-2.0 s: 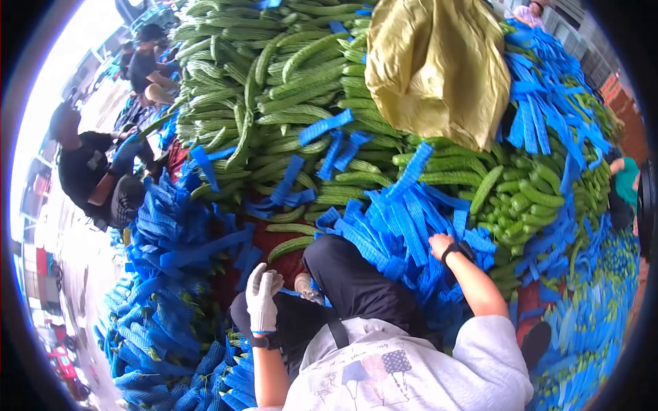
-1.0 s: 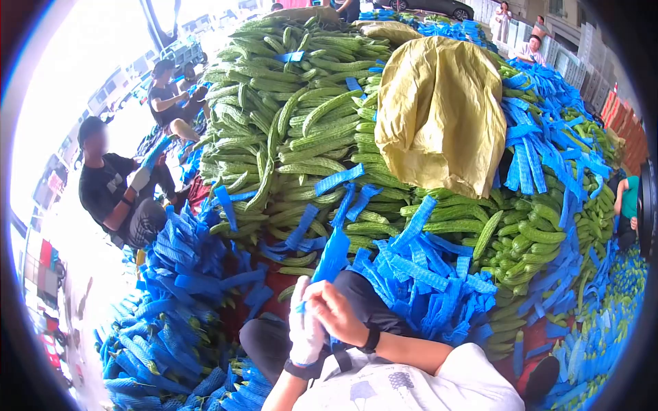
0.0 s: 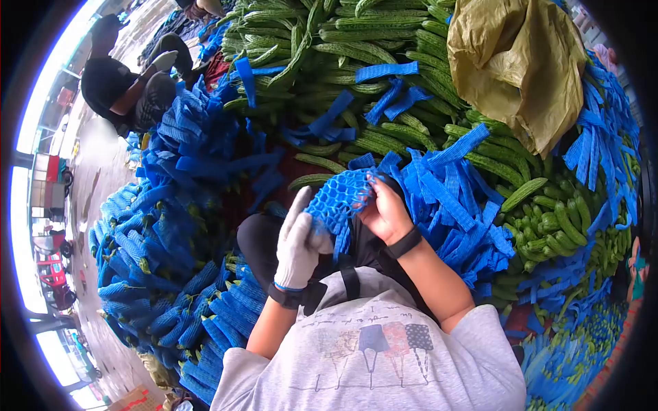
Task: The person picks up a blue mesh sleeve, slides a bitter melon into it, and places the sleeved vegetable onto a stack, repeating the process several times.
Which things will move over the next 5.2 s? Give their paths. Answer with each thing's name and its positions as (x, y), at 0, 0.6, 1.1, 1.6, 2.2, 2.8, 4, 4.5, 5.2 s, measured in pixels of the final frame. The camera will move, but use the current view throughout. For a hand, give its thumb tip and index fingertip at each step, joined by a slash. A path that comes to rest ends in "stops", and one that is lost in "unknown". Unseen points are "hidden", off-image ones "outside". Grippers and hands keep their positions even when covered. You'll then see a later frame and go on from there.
blue mesh sleeve: (339, 200) (328, 182) (270, 163) (232, 189) (245, 195) (298, 191) (267, 199) (260, 201) (255, 227)
green bitter melon: (311, 180) (311, 180) (311, 180) (312, 178) (305, 149) (333, 149) (273, 189) (266, 192) (259, 225)
left hand: (309, 215)/(311, 192) (308, 232)/(309, 220) (280, 179)/(275, 166) (255, 200)/(249, 194) (254, 184)/(248, 178) (319, 176)/(315, 152) (251, 245)/(257, 232) (247, 249)/(252, 235) (240, 265)/(243, 246)
right hand: (363, 179)/(358, 181) (287, 225)/(287, 216) (295, 203)/(290, 194) (329, 176)/(326, 171) (323, 155)/(322, 140) (326, 157)/(326, 133) (294, 184)/(297, 168) (274, 197)/(282, 179) (289, 205)/(264, 172)

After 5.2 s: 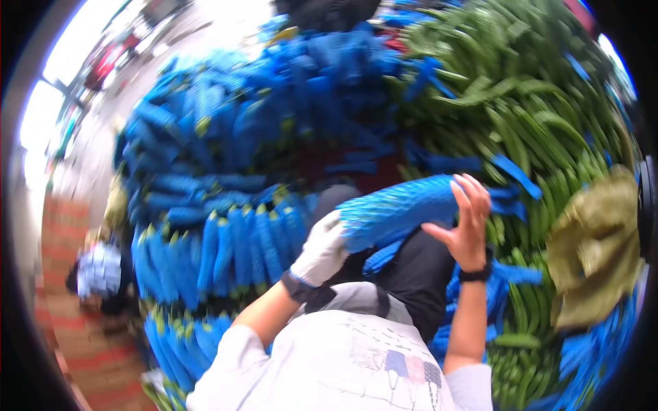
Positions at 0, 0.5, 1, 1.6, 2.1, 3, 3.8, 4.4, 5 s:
blue mesh sleeve: (396, 211) (344, 170) (180, 286) (256, 332) hidden hidden hidden hidden hidden
green bitter melon: (396, 211) (340, 165) (178, 284) (255, 330) hidden hidden hidden hidden hidden
blue mesh sleeve: hidden hidden hidden hidden hidden (475, 269) (477, 196) (423, 203) (435, 197)
left hand: (350, 225)/(360, 210) (270, 214)/(271, 191) (203, 298)/(180, 297) (268, 341)/(245, 336) (255, 298)/(243, 299) (536, 338)/(567, 317) (458, 243)/(456, 202) (433, 230)/(435, 192) (422, 232)/(434, 201)
right hand: (434, 220)/(455, 186) (365, 222)/(379, 188) (366, 236)/(360, 226) (407, 229)/(406, 224) (462, 243)/(466, 238) (460, 281)/(465, 277) (472, 213)/(482, 193) (426, 232)/(430, 213) (462, 219)/(457, 211)

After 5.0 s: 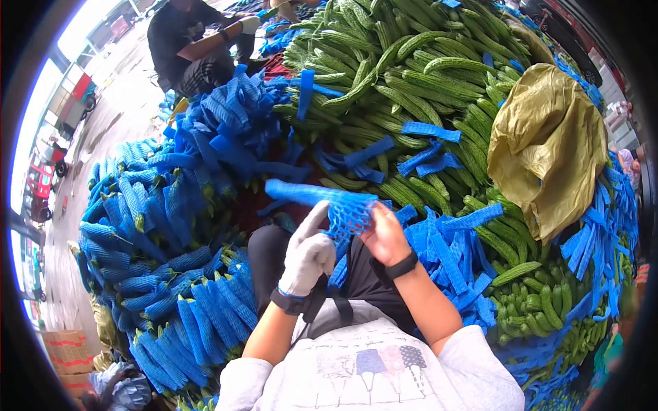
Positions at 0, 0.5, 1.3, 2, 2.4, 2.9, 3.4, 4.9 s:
blue mesh sleeve: (327, 200) (337, 214) (334, 183) (339, 197) (335, 202) (307, 236) (284, 261) (277, 239)
green bitter melon: hidden hidden hidden (421, 181) (398, 163) (350, 153) (325, 180) (278, 237)
flat blue mesh sleeve: (419, 157) (419, 157) (419, 157) (419, 157) (379, 128) hidden hidden hidden
left hand: (323, 238)/(325, 205) (345, 242)/(345, 230) (327, 165)/(347, 157) (351, 205)/(357, 183) (366, 202)/(367, 182) (335, 226)/(322, 192) (291, 236)/(285, 210) (274, 269)/(269, 252)
right hand: (368, 205)/(359, 201) (337, 212)/(342, 207) (355, 221)/(352, 214) (424, 191)/(433, 185) (406, 171)/(393, 177) (333, 198)/(325, 194) (298, 256)/(306, 237) (325, 192)/(328, 168)

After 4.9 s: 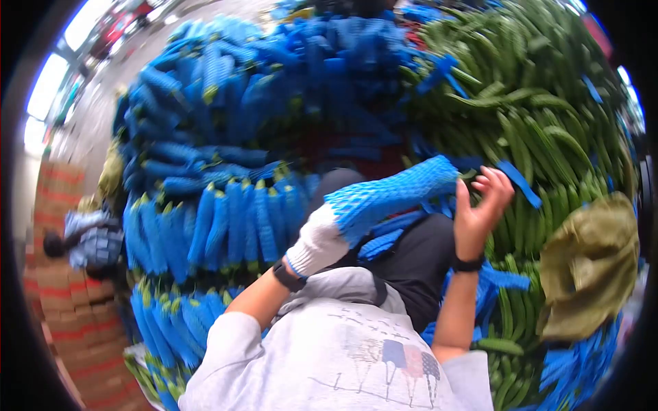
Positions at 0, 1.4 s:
left hand: (363, 223)/(374, 206) (282, 171)/(281, 158)
right hand: (456, 185)/(477, 168) (473, 241)/(475, 237)

